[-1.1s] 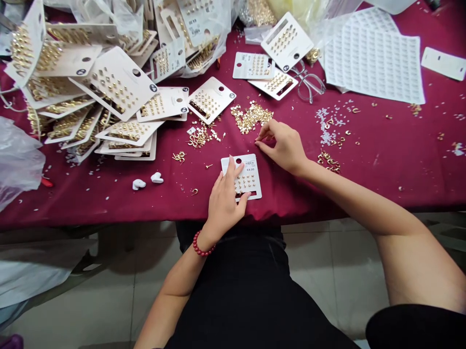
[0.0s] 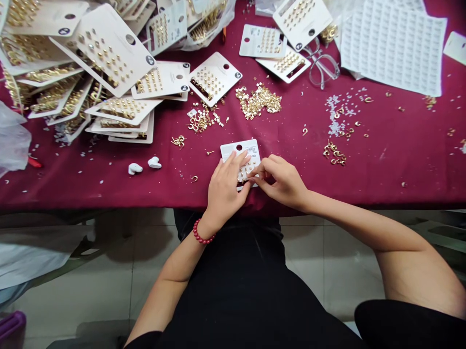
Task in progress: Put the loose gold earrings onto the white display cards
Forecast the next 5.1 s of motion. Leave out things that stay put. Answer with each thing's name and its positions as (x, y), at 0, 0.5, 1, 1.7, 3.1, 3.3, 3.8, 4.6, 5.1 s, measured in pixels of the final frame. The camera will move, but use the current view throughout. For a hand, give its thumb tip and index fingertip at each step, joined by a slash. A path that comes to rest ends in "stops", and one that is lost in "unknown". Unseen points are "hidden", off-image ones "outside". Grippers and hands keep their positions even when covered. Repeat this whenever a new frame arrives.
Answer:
white earring display card: (241, 163) (242, 164) (233, 162) (231, 165) stops
small gold earring: (248, 177) (248, 178) (255, 168) (258, 173) (240, 180) (240, 178) (237, 178) stops
left hand: (247, 179)/(249, 152) (247, 181)/(250, 156) (243, 179)/(247, 161) (239, 180)/(237, 179) (237, 181)/(236, 180) (237, 181)/(234, 168) (236, 181)/(234, 168) (237, 180)/(237, 163) (233, 181)/(235, 163)
right hand: (255, 175)/(262, 180) (254, 176)/(263, 180) (260, 169)/(263, 173) (264, 172)/(259, 175) (244, 179)/(250, 180) (244, 178)/(255, 181) (242, 178)/(253, 180) (243, 176)/(260, 179) (239, 178)/(259, 181)

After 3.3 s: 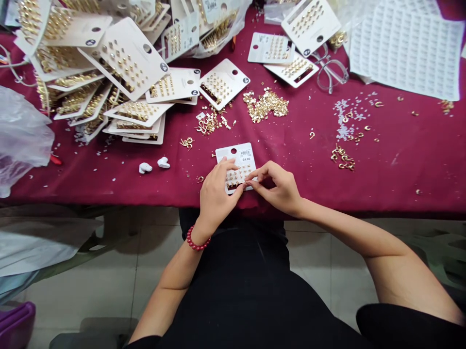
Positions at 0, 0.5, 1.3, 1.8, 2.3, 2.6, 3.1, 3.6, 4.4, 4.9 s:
right hand: (249, 180)/(260, 183) (247, 180)/(259, 183) (249, 178)/(265, 181) (244, 180)/(264, 183) (244, 181)/(263, 186) (243, 181)/(261, 185) (247, 181)/(251, 179) (246, 178)/(241, 176) (248, 176)/(242, 174) (245, 175)/(238, 174)

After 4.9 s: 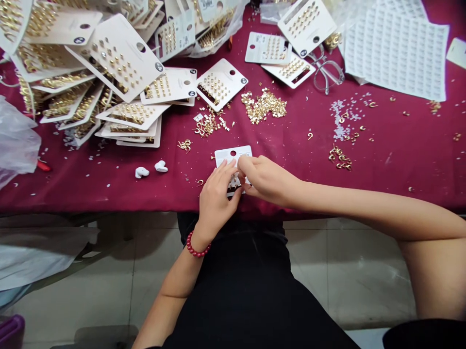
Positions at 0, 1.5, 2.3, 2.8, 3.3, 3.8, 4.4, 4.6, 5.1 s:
right hand: (245, 177)/(238, 176) (253, 181)/(261, 188) (244, 180)/(249, 182) (244, 181)/(248, 184) (244, 181)/(248, 184) (243, 181)/(247, 184) (240, 180)/(233, 182) (241, 181)/(239, 178) (240, 178)/(237, 177)

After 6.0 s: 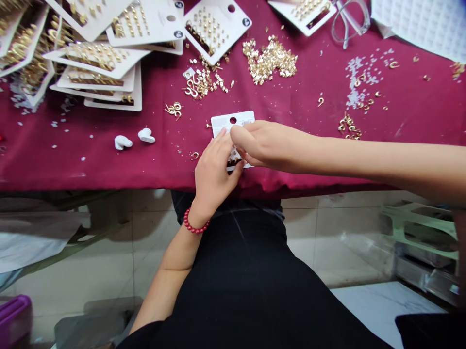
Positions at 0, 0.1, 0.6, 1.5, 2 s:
white earring display card: (234, 141) (234, 141) (235, 141) (240, 143) (264, 131)
left hand: (242, 159)/(241, 135) (241, 159)/(241, 135) (242, 159)/(241, 138) (255, 170)/(249, 133) (266, 161)/(242, 111)
right hand: (236, 150)/(228, 146) (237, 151)/(227, 146) (241, 152)/(225, 143) (285, 134)/(279, 135) (350, 127)/(344, 126)

